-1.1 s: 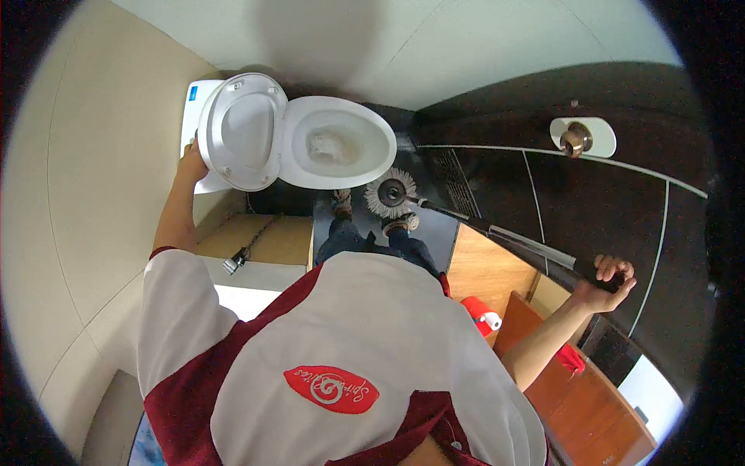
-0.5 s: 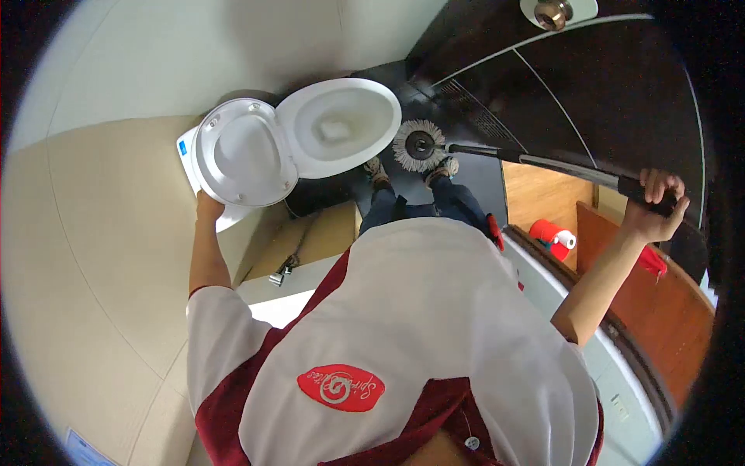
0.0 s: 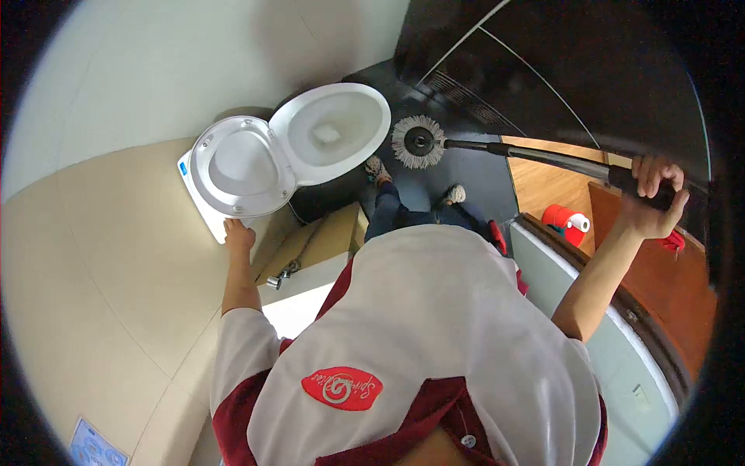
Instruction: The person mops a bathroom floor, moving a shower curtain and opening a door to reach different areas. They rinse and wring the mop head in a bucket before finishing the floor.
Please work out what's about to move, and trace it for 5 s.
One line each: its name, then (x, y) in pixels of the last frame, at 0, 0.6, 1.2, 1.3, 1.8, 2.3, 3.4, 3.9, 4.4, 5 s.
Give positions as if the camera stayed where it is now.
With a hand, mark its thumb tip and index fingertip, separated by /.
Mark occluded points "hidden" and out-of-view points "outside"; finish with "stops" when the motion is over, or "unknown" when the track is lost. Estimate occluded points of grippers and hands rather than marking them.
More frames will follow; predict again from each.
spin mop with metal handle: (495, 148) (519, 168) (523, 185) (504, 170) (541, 215) (506, 171) (562, 221) (482, 215) (523, 191) (481, 192)
left hand: (245, 228)/(234, 212) (525, 204)/(523, 176) (519, 210)/(521, 200) (499, 194)/(501, 182) (555, 253)/(554, 249) (505, 197)/(505, 192) (563, 260)/(565, 254) (486, 221)/(485, 214) (548, 212)/(548, 201) (485, 203)/(490, 197)
right hand: (684, 198)/(666, 173) (660, 258)/(650, 261) (602, 292)/(600, 291) (577, 267)/(574, 262) (630, 317)/(629, 314) (585, 263)/(583, 260) (628, 335)/(630, 329) (594, 247)/(591, 242) (651, 277)/(651, 266) (597, 252)/(593, 248)

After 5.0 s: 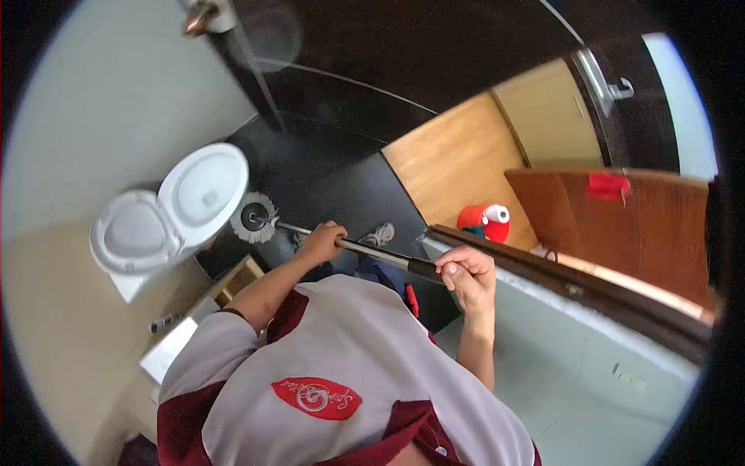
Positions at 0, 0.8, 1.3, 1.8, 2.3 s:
spin mop with metal handle: (303, 231) (497, 133) (528, 105) (497, 147) (500, 181)
left hand: (341, 243)/(345, 235) (455, 170)/(452, 162) (489, 128)/(483, 126) (487, 153)/(476, 152) (500, 151)/(496, 148)
right hand: (449, 265)/(441, 261) (575, 149)/(569, 149) (582, 75)/(579, 75) (563, 124)/(553, 123) (576, 128)/(565, 122)

